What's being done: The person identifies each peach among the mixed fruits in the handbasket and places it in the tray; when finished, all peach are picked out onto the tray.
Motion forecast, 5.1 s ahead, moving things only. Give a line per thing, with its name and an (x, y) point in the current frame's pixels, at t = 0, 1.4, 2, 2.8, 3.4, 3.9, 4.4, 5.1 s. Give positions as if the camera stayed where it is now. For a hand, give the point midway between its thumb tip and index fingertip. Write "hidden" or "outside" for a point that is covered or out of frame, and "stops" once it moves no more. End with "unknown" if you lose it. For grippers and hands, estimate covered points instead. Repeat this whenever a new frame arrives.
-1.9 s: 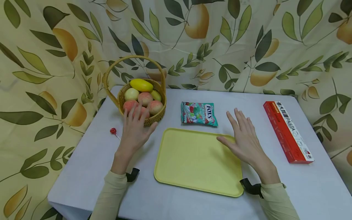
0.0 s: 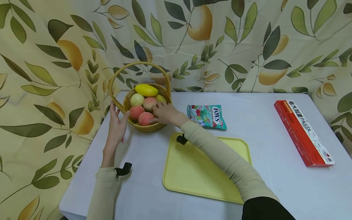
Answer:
pink and cream peach: hidden (204, 133) (237, 150) (234, 147) (237, 148) stops
right hand: (158, 117) (205, 134) (238, 149) (237, 145) (216, 138) (166, 120) (136, 125) (155, 116)

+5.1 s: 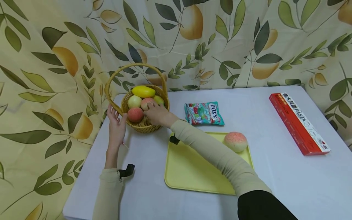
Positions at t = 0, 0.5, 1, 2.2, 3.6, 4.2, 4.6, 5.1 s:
pink and cream peach: hidden (151, 114) (160, 120) (241, 168) (240, 170) (243, 172) stops
right hand: (152, 116) (155, 111) (164, 121) (239, 166) (240, 162) (195, 130) (152, 118) (138, 119)

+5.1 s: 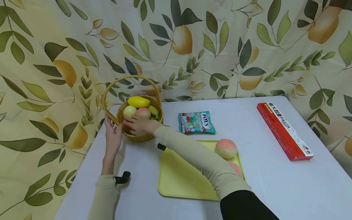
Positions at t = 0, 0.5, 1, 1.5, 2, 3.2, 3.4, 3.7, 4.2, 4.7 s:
pink and cream peach: (127, 127) (136, 123) (146, 118) (162, 124) (180, 139) (182, 149) stops
right hand: (132, 127) (143, 130) (150, 120) (166, 125) (180, 142) (184, 149) (184, 152) (183, 152) (180, 149) (151, 118)

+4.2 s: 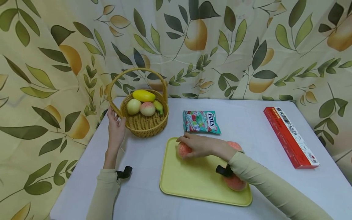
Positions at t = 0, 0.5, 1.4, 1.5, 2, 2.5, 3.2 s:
pink and cream peach: (147, 109) (147, 109) (152, 111) (155, 109) (192, 128) (197, 167) (190, 180)
right hand: (186, 149) (157, 114) (156, 113) (159, 112) (191, 130) (197, 167) (193, 180)

